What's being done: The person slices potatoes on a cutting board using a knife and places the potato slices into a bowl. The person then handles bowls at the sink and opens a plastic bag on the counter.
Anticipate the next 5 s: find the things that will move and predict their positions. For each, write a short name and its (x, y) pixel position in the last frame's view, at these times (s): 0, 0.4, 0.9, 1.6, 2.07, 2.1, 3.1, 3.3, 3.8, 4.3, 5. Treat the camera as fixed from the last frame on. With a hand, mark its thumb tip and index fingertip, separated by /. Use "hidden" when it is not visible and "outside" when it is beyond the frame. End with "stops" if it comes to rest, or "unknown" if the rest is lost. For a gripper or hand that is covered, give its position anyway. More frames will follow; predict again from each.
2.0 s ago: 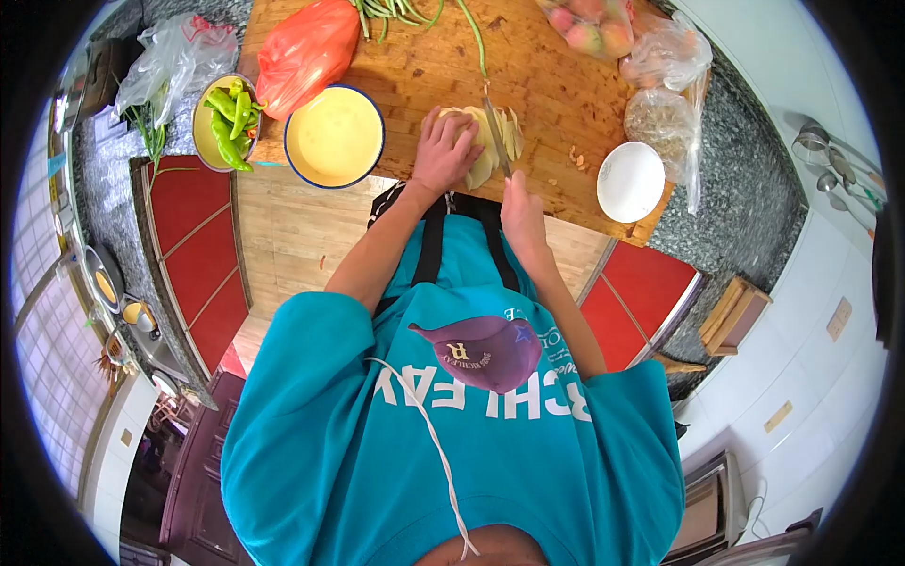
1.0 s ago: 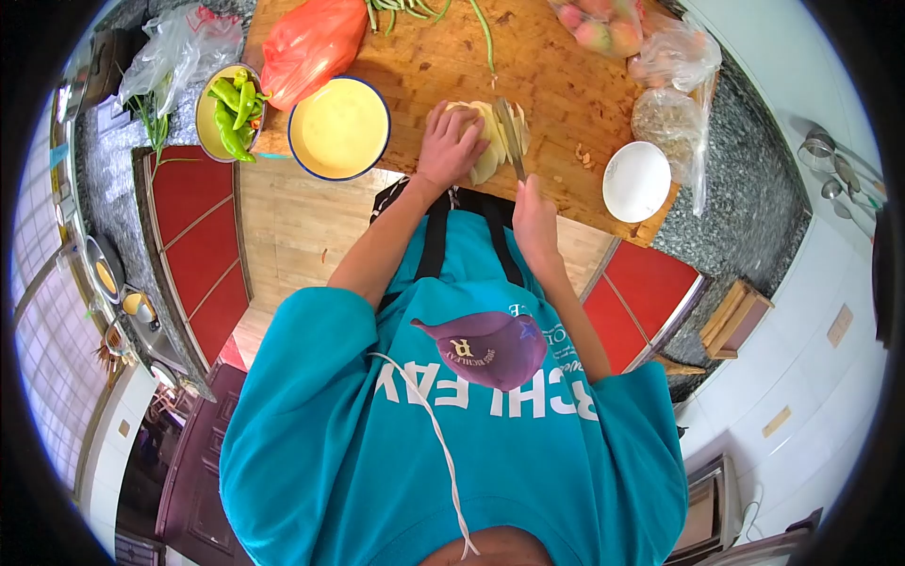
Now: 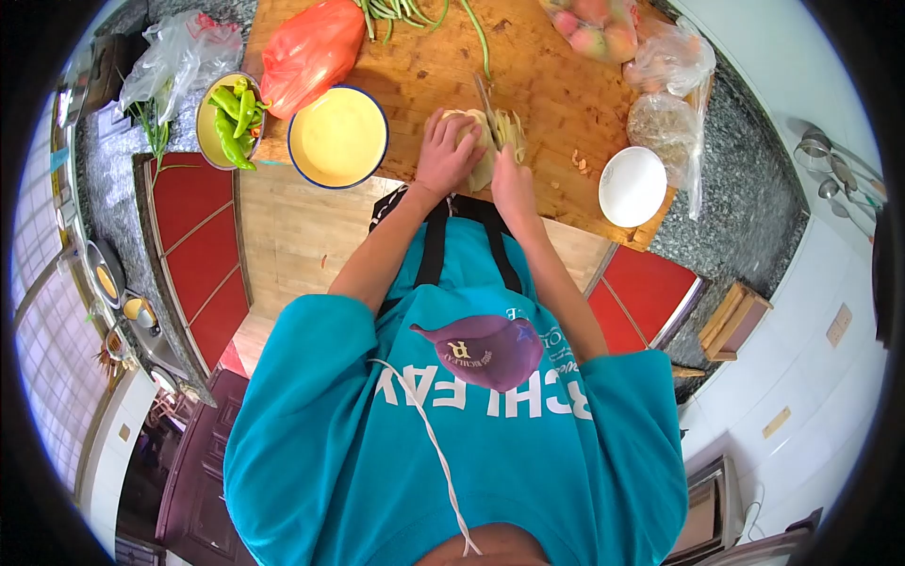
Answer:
kitchen knife: (489, 116) (497, 142) (488, 119) (494, 149) (496, 139) (496, 140) (480, 111) (498, 127) (494, 147) (492, 121) (492, 152)
right hand: (496, 155)/(501, 156) (504, 185)/(510, 187) (494, 160)/(499, 160) (500, 191)/(504, 192) (502, 181)/(509, 182) (502, 184)/(509, 185) (489, 154)/(493, 150) (502, 171)/(509, 172) (502, 190)/(508, 189) (496, 164)/(501, 164) (499, 202)/(504, 199)

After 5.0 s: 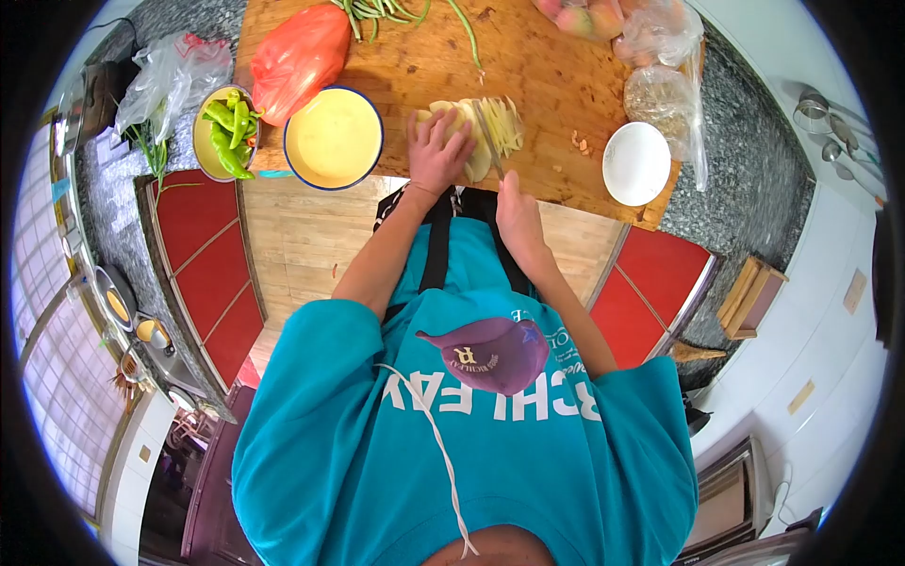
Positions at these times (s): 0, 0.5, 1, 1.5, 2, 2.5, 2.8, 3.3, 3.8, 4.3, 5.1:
kitchen knife: (489, 140) (491, 124) (493, 140) (488, 141) (485, 141) (485, 119) (484, 139) (478, 139) (468, 109) (463, 100) (484, 120)
pile of potato slices: (475, 134) (475, 134) (475, 134) (475, 134) (475, 134) (475, 134) (475, 134) (475, 134) (467, 124) (463, 119) (469, 131)
left hand: (469, 140)/(469, 123) (469, 144)/(468, 125) (467, 144)/(468, 127) (467, 145)/(468, 128) (466, 145)/(466, 127) (462, 147)/(465, 129) (464, 148)/(465, 128) (462, 148)/(463, 129) (463, 150)/(460, 127) (463, 139)/(449, 101) (467, 140)/(453, 106)
right hand: (501, 190)/(507, 186) (499, 168)/(505, 169) (501, 186)/(509, 187) (498, 186)/(505, 187) (496, 189)/(503, 186) (491, 165)/(499, 167) (492, 185)/(500, 186) (488, 185)/(494, 183) (477, 148)/(483, 141) (472, 137)/(478, 133) (494, 160)/(501, 152)

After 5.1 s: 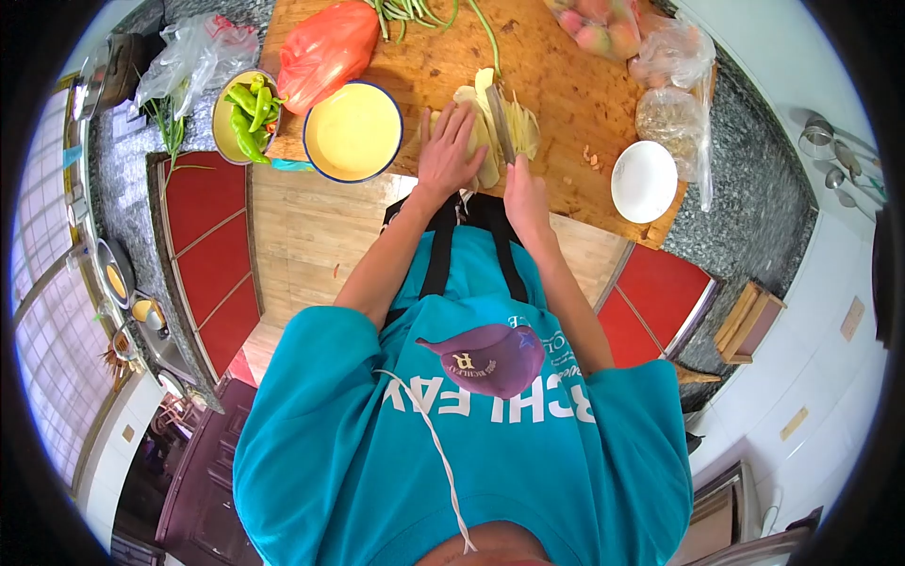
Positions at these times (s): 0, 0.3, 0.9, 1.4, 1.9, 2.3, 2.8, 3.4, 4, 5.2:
kitchen knife: (501, 127) (508, 131) (515, 138) (496, 147) (497, 148) (504, 150) (507, 156) (498, 147) (491, 136) (478, 116)
left hand: (483, 146)/(472, 112) (482, 95)/(466, 75) (465, 109)/(457, 111) (451, 129)/(441, 133) (464, 145)/(456, 122) (492, 182)/(480, 128) (488, 180)/(481, 130) (481, 173)/(479, 128) (475, 162)/(465, 120) (472, 157)/(464, 124)
right hand: (507, 167)/(515, 160) (511, 174)/(519, 166) (513, 177)/(521, 181) (502, 189)/(510, 188) (501, 191)/(509, 190) (507, 192)/(513, 191) (509, 199)/(516, 202) (505, 188)/(512, 189) (496, 182)/(502, 183) (485, 159)/(491, 150)

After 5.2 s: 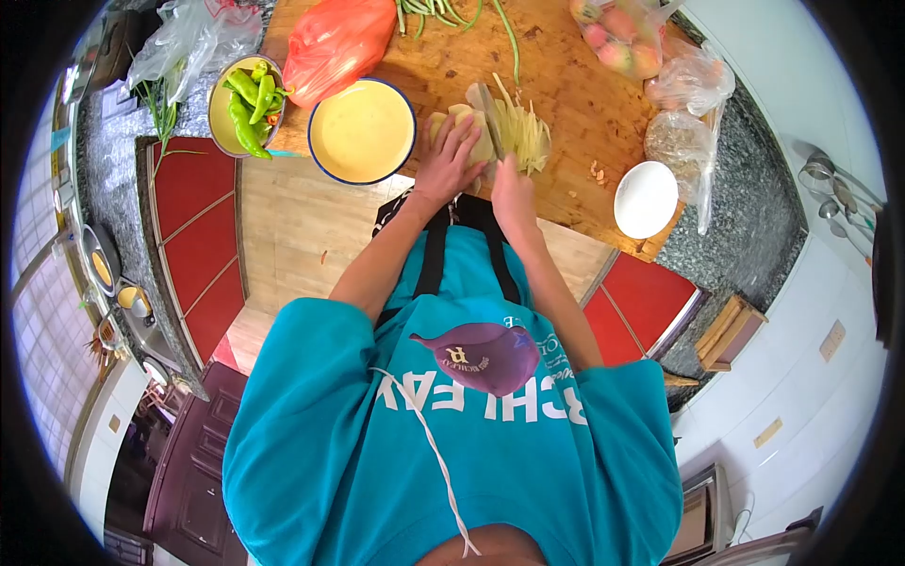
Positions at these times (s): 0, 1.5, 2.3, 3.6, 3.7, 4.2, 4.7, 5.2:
kitchen knife: (492, 123) (487, 119) (490, 128) (491, 140) (485, 140) (484, 138) (484, 134) (476, 111)
right hand: (496, 168)/(502, 159) (489, 157)/(494, 158) (495, 169)/(505, 164) (500, 185)/(506, 183) (496, 185)/(501, 183) (495, 182)/(500, 180) (493, 178)/(501, 182) (484, 153)/(490, 152)

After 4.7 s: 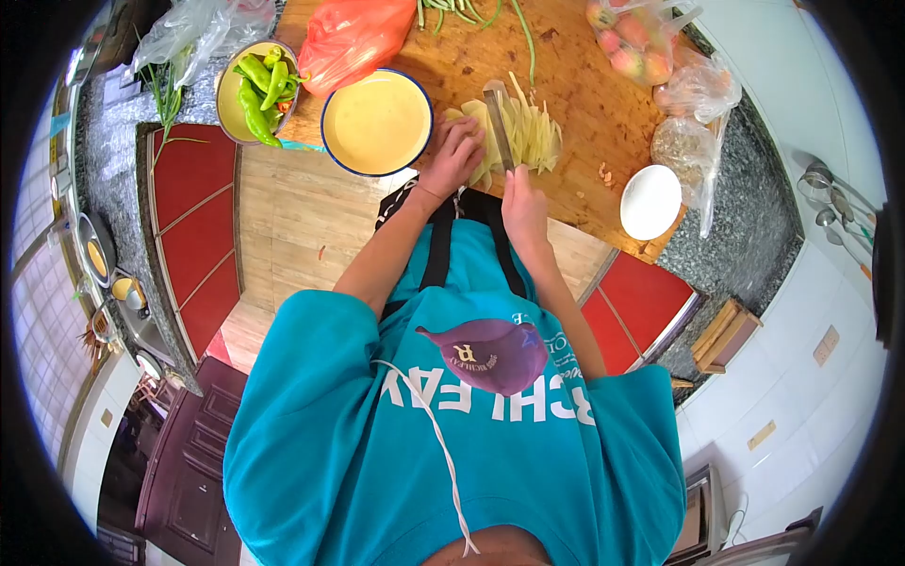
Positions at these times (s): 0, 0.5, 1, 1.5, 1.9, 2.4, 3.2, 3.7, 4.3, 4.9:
kitchen knife: (499, 132) (491, 109) (498, 133) (498, 133) (503, 123) (490, 114) (487, 114) (496, 141) (490, 117) (494, 136)
right hand: (507, 176)/(514, 180) (497, 150)/(503, 150) (504, 180)/(510, 179) (505, 177)/(511, 178) (506, 165)/(512, 162) (495, 154)/(500, 154) (491, 155)/(497, 155) (501, 182)/(509, 184) (496, 154)/(504, 154) (502, 178)/(508, 173)

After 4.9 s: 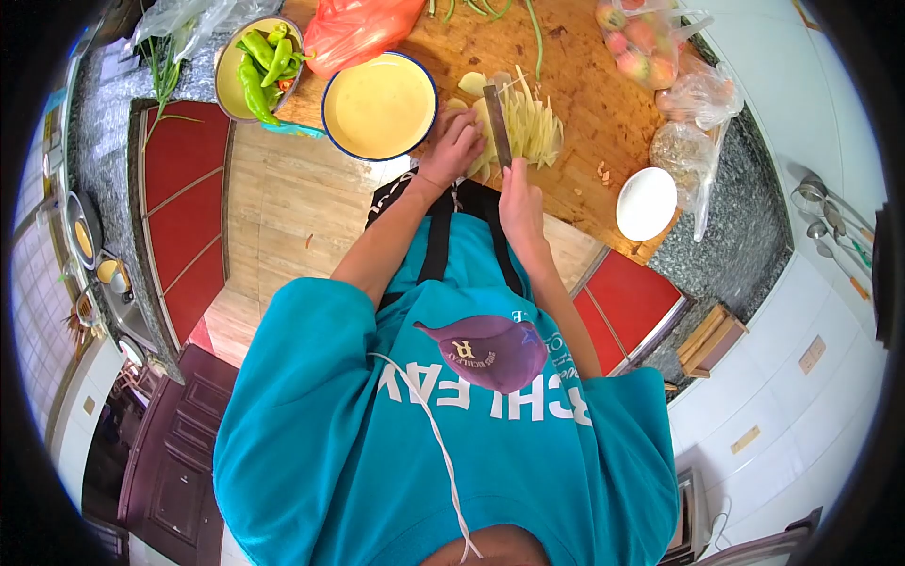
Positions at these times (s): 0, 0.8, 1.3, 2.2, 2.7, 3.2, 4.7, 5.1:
kitchen knife: (498, 127) (502, 122) (502, 127) (519, 132) (512, 134) (517, 117) (532, 137) (526, 139)
pile of potato slices: (506, 129) (506, 129) (506, 129) (506, 129) (506, 129) (506, 129) (523, 129) (525, 132)
left hand: (482, 140)/(480, 127) (482, 140)/(480, 127) (484, 142)/(483, 126) (505, 145)/(506, 118) (504, 146)/(503, 120) (503, 144)/(501, 120) (511, 134)/(511, 107) (502, 97)/(491, 91)
right hand: (503, 170)/(510, 165) (505, 163)/(512, 164) (507, 172)/(514, 163) (519, 178)/(524, 169) (516, 184)/(522, 176) (520, 163)/(526, 157) (528, 180)/(535, 179) (523, 179)/(530, 182)

